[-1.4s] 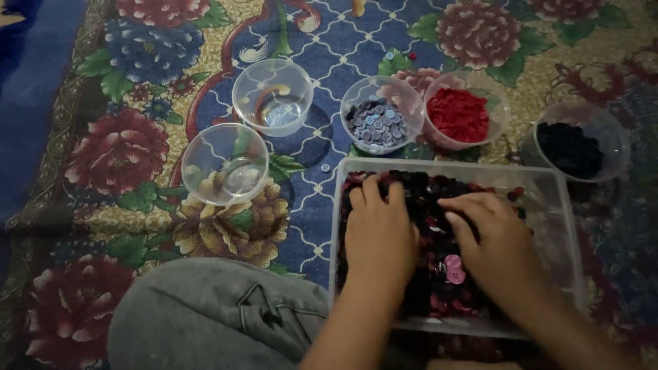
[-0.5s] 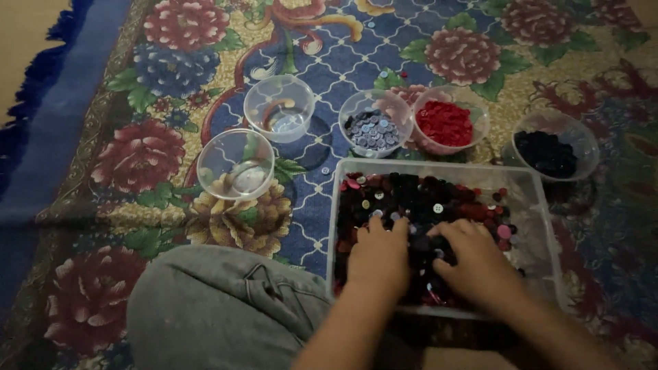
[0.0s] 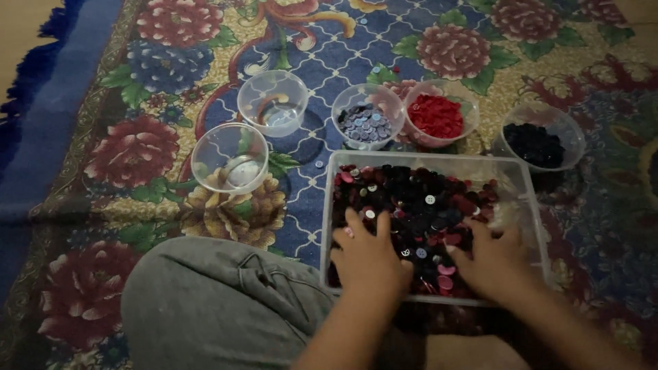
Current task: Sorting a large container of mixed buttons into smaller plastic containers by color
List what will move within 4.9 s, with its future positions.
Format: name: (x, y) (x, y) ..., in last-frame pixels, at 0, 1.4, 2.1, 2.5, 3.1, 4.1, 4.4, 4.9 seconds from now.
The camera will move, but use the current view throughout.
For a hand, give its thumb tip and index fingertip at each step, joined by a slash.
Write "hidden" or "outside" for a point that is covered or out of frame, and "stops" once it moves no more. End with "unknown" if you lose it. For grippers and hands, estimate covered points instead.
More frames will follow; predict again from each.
small lavender-gray button: hidden (426, 220) (433, 208) (383, 112) hidden hidden hidden hidden
left hand: (402, 265)/(381, 217) (413, 221)/(409, 206) (372, 194)/(361, 176) (375, 193)/(375, 186) (377, 206)/(370, 197) (373, 144)/(369, 146) (379, 142)/(371, 142) (440, 241)/(430, 230)
right hand: (455, 251)/(471, 221) (434, 236)/(429, 217) (435, 211)/(448, 209) (383, 112)/(395, 91) (382, 196)/(377, 185) (426, 208)/(421, 201) (430, 205)/(423, 199) (467, 217)/(454, 207)

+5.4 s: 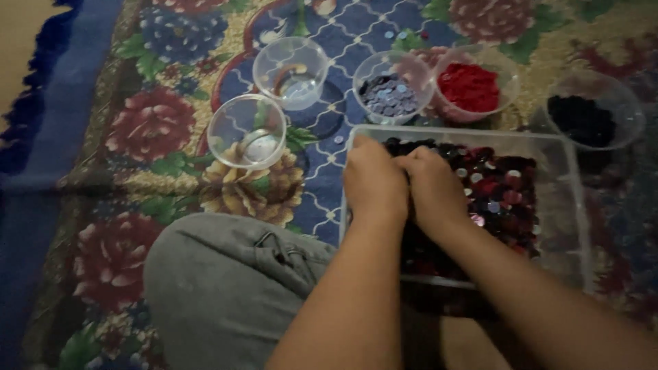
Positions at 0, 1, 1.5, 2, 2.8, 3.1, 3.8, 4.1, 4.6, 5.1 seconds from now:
small lavender-gray button: hidden (437, 157) (438, 175) hidden hidden hidden hidden hidden hidden hidden
small blue-gray button: hidden hidden hidden hidden hidden hidden hidden hidden (458, 186) (465, 173)
left hand: (379, 162)/(371, 155) (395, 114)/(393, 119) (431, 176)/(430, 172) (398, 101)/(391, 98) (410, 184)/(405, 175) (432, 222)/(441, 208) (422, 190)/(422, 187) (417, 186)/(419, 185) (408, 170)/(410, 174) (460, 173)/(452, 171)
right hand: (394, 166)/(392, 166) (443, 159)/(432, 164) (449, 176)/(438, 186) (443, 172)/(444, 163) (455, 153)/(451, 149) (458, 232)/(457, 215) (441, 230)/(440, 215) (445, 220)/(444, 215) (467, 189)/(458, 188) (468, 181)/(463, 184)

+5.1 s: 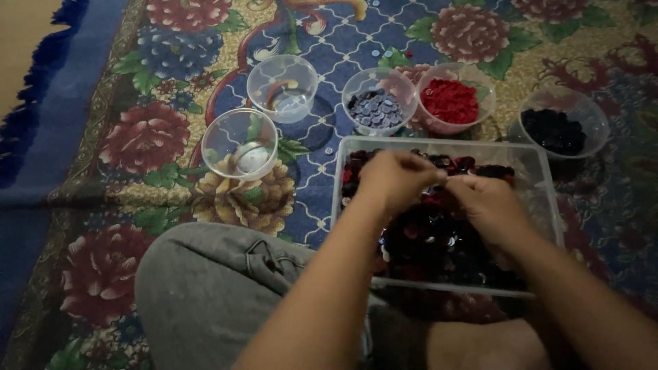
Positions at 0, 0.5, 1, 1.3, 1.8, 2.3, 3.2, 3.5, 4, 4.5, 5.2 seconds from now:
left hand: (438, 176)/(431, 175) (387, 104)/(378, 95) (400, 228)/(381, 202) (409, 259)/(373, 204) (399, 218)/(377, 192) (421, 197)/(423, 196) (399, 189)/(414, 179) (401, 191)/(411, 177) (399, 185)/(397, 181) (401, 184)/(407, 180) (401, 177)/(399, 179)
right hand: (447, 184)/(442, 188) (485, 190)/(485, 181) (493, 250)/(508, 248) (492, 244)/(503, 240) (489, 202)/(495, 202) (452, 116)/(455, 132) (437, 198)/(436, 187) (437, 203)/(440, 195) (456, 173)/(457, 172) (439, 173)/(438, 170) (434, 202)/(434, 195)

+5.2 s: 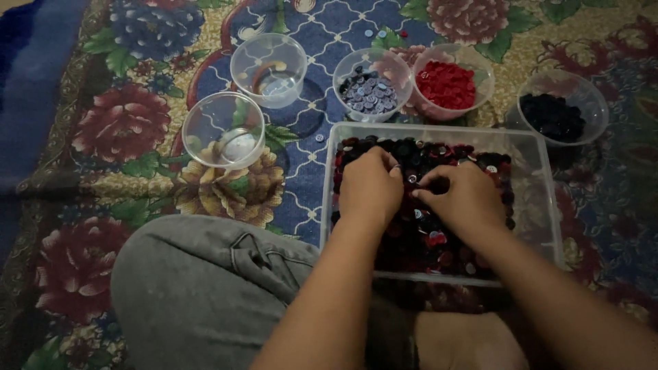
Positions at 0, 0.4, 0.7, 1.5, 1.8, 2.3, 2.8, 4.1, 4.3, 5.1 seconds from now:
left hand: (392, 170)/(390, 172) (378, 94)/(364, 81) (418, 174)/(420, 169) (415, 202)/(420, 195) (426, 235)/(431, 229) (428, 235)/(432, 231) (405, 205)/(399, 205) (422, 201)/(426, 191) (422, 201)/(425, 203) (399, 173)/(401, 171)
right hand: (425, 196)/(426, 189) (424, 193)/(429, 186) (424, 190)/(428, 180) (444, 242)/(436, 226) (455, 228)/(451, 221) (455, 248)/(454, 246) (460, 192)/(459, 182) (454, 211)/(453, 200) (466, 201)/(467, 200) (468, 188)/(469, 185)

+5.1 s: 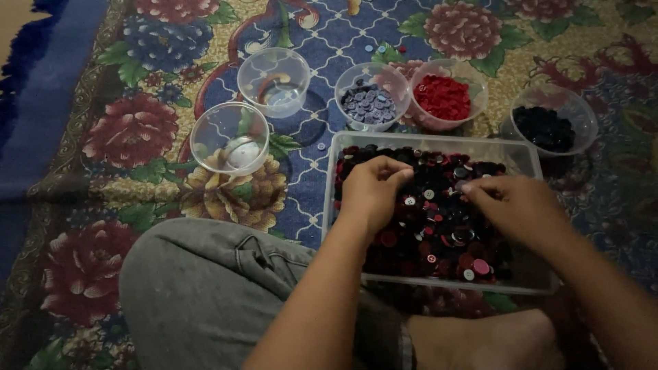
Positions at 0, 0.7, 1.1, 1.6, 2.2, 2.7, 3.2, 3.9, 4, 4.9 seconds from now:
small lavender-gray button: (461, 187) (430, 126) hidden hidden hidden hidden hidden hidden hidden hidden
left hand: (406, 177)/(407, 175) (385, 142)/(384, 143) (377, 155)/(376, 155) (380, 172)/(380, 163) (386, 170)/(381, 165) (381, 105)/(363, 79) (423, 178)/(421, 171) (324, 125)/(322, 118) (324, 126)/(325, 116) (365, 94)/(373, 96)
right hand: (472, 194)/(473, 190) (433, 137)/(429, 135) (398, 176)/(393, 164) (404, 182)/(402, 170) (418, 187)/(421, 179) (438, 173)/(431, 164) (430, 183)/(429, 175) (445, 178)/(440, 170) (444, 177)/(439, 169) (424, 196)/(432, 171)

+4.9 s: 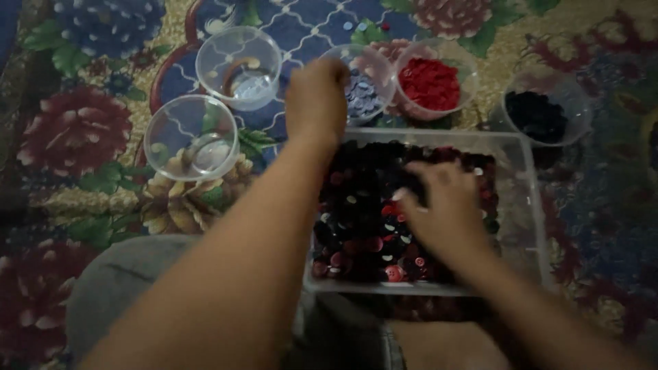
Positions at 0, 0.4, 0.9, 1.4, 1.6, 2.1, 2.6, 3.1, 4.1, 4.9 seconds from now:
left hand: (334, 85)/(344, 86) (404, 196)/(396, 158) (392, 216)/(380, 212) (406, 208)/(396, 195) (404, 206)/(394, 199) (384, 200)/(389, 184) (378, 192)/(379, 170) (384, 201)/(376, 162) (377, 195)/(369, 160) (392, 214)/(368, 202)
right hand: (404, 196)/(411, 168) (438, 212)/(438, 208) (436, 199)/(432, 188) (427, 201)/(427, 184) (426, 200)/(429, 187) (400, 105)/(397, 101) (422, 180)/(429, 162) (416, 209)/(410, 192) (427, 214)/(410, 202) (419, 177)/(412, 166)

